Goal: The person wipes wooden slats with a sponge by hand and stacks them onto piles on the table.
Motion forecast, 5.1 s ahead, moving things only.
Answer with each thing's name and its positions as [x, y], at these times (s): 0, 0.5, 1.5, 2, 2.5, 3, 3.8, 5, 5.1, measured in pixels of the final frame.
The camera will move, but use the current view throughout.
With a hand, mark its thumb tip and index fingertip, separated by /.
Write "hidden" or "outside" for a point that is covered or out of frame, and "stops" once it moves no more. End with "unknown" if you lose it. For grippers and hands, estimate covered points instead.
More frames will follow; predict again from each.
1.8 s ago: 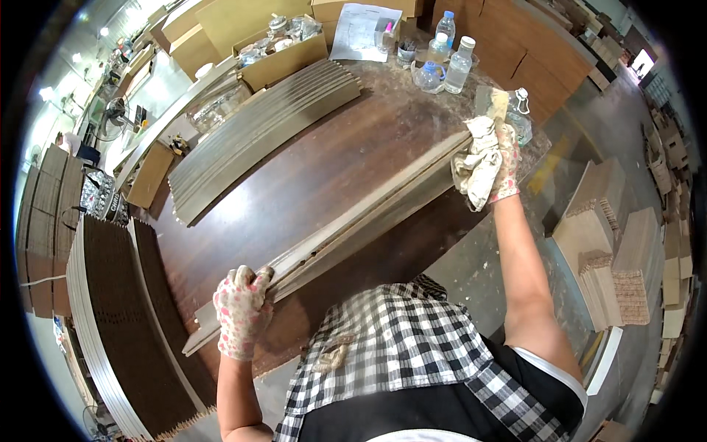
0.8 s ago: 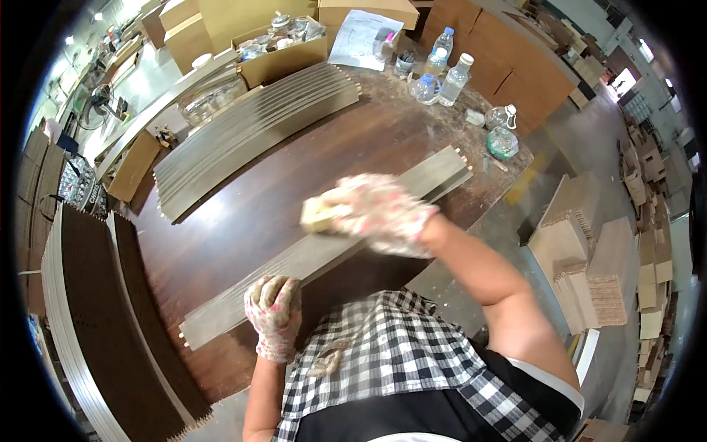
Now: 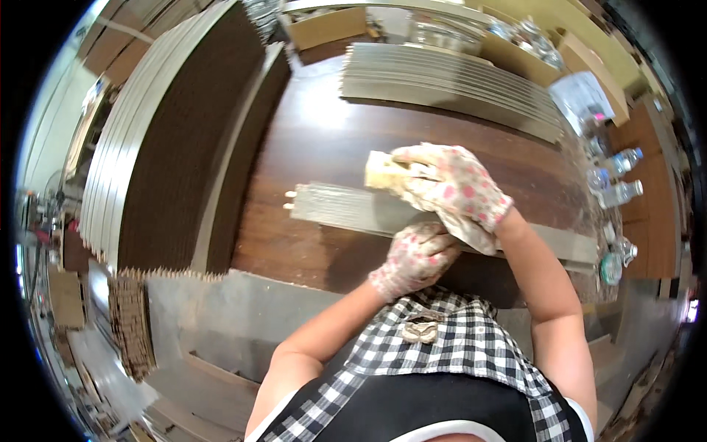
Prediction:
yellow sponge with white rag: [392, 173] [346, 176] [545, 207] [575, 206] [597, 197] [568, 186] [574, 196] [506, 247] [555, 263]
grey wooden slat with dowels: [442, 219] [442, 219] [442, 219] [437, 225] [296, 128] [231, 147] [231, 147] [270, 133] [270, 133]
left hand: [445, 260]/[455, 249] [453, 262]/[463, 254] [387, 220]/[374, 173] [440, 250]/[453, 199] [279, 201]/[249, 176] [238, 163]/[212, 163] [241, 148]/[225, 145] [351, 175]/[357, 159] [371, 177]/[380, 163]
right hand: [407, 186]/[399, 159] [359, 182]/[352, 161] [553, 217]/[559, 198] [579, 225]/[591, 208] [593, 216]/[604, 204] [569, 202]/[578, 186] [572, 208]/[581, 194] [509, 269]/[518, 253] [550, 281]/[562, 269]

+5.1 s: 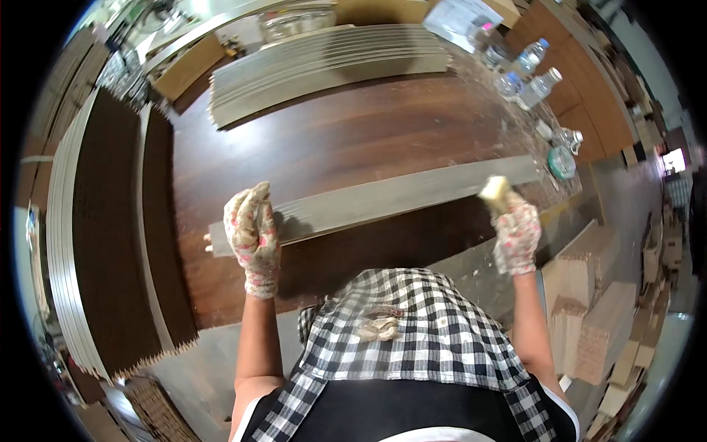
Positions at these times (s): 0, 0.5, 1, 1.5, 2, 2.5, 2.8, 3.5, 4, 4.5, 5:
yellow sponge with white rag: [497, 194] [423, 159] [556, 169] [545, 192] [561, 172] [535, 135] [543, 141] [443, 182] [415, 163] [196, 223] [315, 154]
left hand: [258, 205]/[259, 188] [358, 222]/[354, 185] [353, 242]/[346, 192] [335, 244]/[331, 196] [345, 239]/[335, 191] [353, 241]/[345, 195] [363, 240]/[356, 194] [374, 250]/[373, 244] [387, 259]/[381, 256] [399, 258]/[399, 245] [390, 244]/[380, 240]
right hand: [501, 215]/[508, 198] [443, 179]/[453, 163] [559, 177]/[563, 167] [550, 200]/[547, 187] [565, 187]/[561, 172] [537, 150]/[540, 138] [545, 153]/[546, 138] [473, 194]/[469, 169] [434, 169]/[428, 148] [213, 223]/[203, 200] [335, 157]/[324, 131]

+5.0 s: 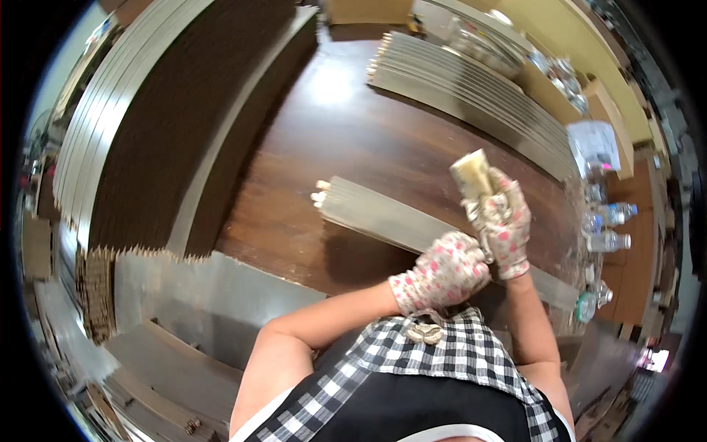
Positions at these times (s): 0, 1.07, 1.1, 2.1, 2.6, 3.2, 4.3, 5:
yellow sponge with white rag: [474, 181] [585, 265] [583, 261] [487, 227] [601, 265] [564, 269] [599, 264] [579, 252]
grey wooden slat with dowels: [442, 236] [447, 235] [445, 234] [437, 239] [437, 239] [437, 239] [357, 124] [231, 109]
left hand: [480, 281]/[476, 274] [456, 257]/[478, 239] [455, 257]/[476, 240] [459, 283]/[471, 276] [456, 266]/[484, 242] [457, 267]/[491, 234] [350, 177]/[334, 135] [246, 116]/[228, 105]
right hand: [487, 196]/[492, 172] [583, 282]/[597, 270] [581, 279]/[595, 265] [504, 241]/[499, 222] [602, 277]/[607, 269] [558, 292]/[566, 278] [596, 277]/[601, 268] [579, 264]/[584, 255]

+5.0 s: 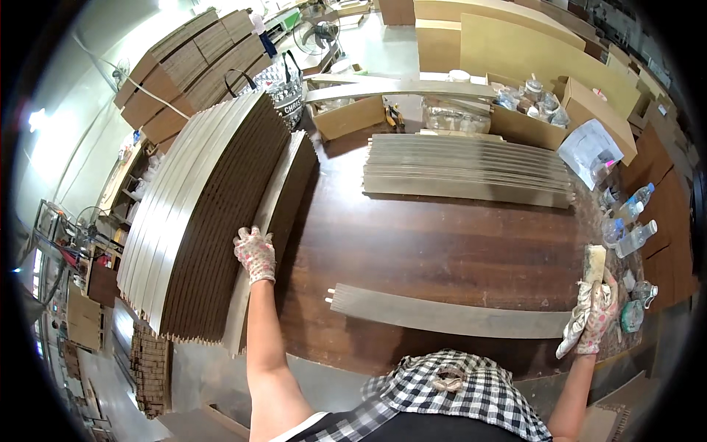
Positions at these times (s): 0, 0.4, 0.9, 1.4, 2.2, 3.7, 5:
yellow sponge with white rag: [593, 271] [578, 280] [484, 317] [464, 320] [445, 326] [481, 330] [582, 288]
grey wooden slat with dowels: [257, 232] [248, 244] stops
left hand: [269, 237]/[253, 230] [278, 231]/[267, 219] [484, 327]/[484, 271] [228, 352]/[224, 349] [232, 342]/[228, 339] [336, 296]/[338, 284] [466, 332]/[474, 322]
right hand: [596, 283]/[601, 270] [584, 287]/[585, 269] [493, 332]/[497, 299] [475, 337]/[479, 303] [456, 344]/[460, 310] [480, 350]/[490, 338] [579, 306]/[588, 294]

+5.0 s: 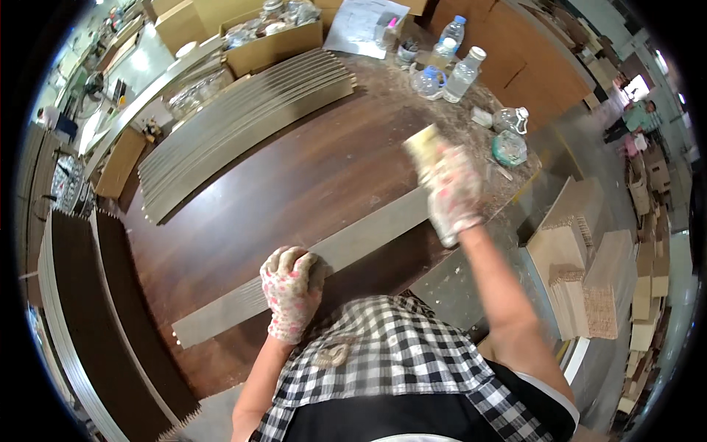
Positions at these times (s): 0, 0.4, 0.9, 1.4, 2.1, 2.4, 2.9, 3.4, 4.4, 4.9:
yellow sponge with white rag: [425, 151] [340, 193] [165, 354] [183, 290] [323, 236] [282, 222] [472, 130] [421, 138] [391, 159] [467, 176]
grey wooden slat with dowels: [337, 249] [337, 249] [337, 249] [337, 249] [368, 218] [353, 219] [326, 240] stops
left hand: [319, 269]/[314, 259] [336, 303]/[334, 294] [326, 295]/[329, 275] [255, 278]/[255, 247] [282, 289]/[286, 257] [286, 280]/[276, 245] [294, 287]/[285, 248] [298, 283]/[281, 245] [292, 280]/[290, 248] [295, 279]/[286, 251]
right hand: [433, 170]/[438, 154] [352, 213]/[349, 194] [184, 357]/[173, 350] [208, 305]/[194, 266] [340, 257]/[338, 215] [301, 240]/[301, 204] [482, 141]/[479, 135] [429, 158]/[429, 139] [400, 175]/[400, 160] [473, 183]/[474, 170]

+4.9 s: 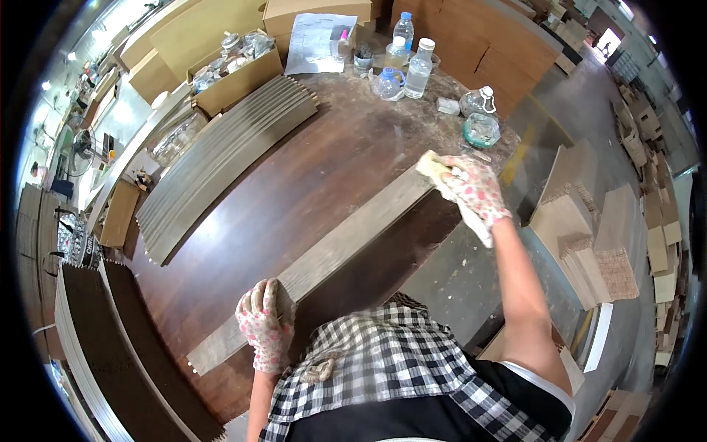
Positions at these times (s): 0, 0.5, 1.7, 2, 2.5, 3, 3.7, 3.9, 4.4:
yellow sponge with white rag: [436, 170] [405, 180] [207, 314] [193, 339] [430, 139] [347, 167] [401, 121] [353, 141] [298, 185]
grey wooden slat with dowels: [318, 262] [318, 262] [318, 262] [318, 262] [318, 262] [318, 262] [321, 263] [273, 268] [148, 356]
left hand: [287, 306]/[272, 281] [290, 304]/[278, 284] [309, 321]/[308, 306] [310, 318]/[306, 301] [300, 319]/[299, 313] [221, 311]/[207, 299] [281, 320]/[267, 283] [252, 331]/[222, 307] [165, 373]/[149, 377]
right hand: [443, 175]/[442, 161] [418, 193]/[412, 179] [216, 315]/[209, 298] [201, 341]/[195, 327] [425, 140]/[423, 126] [366, 180]/[357, 165] [409, 136]/[415, 118] [370, 160]/[371, 130] [314, 196]/[307, 169]

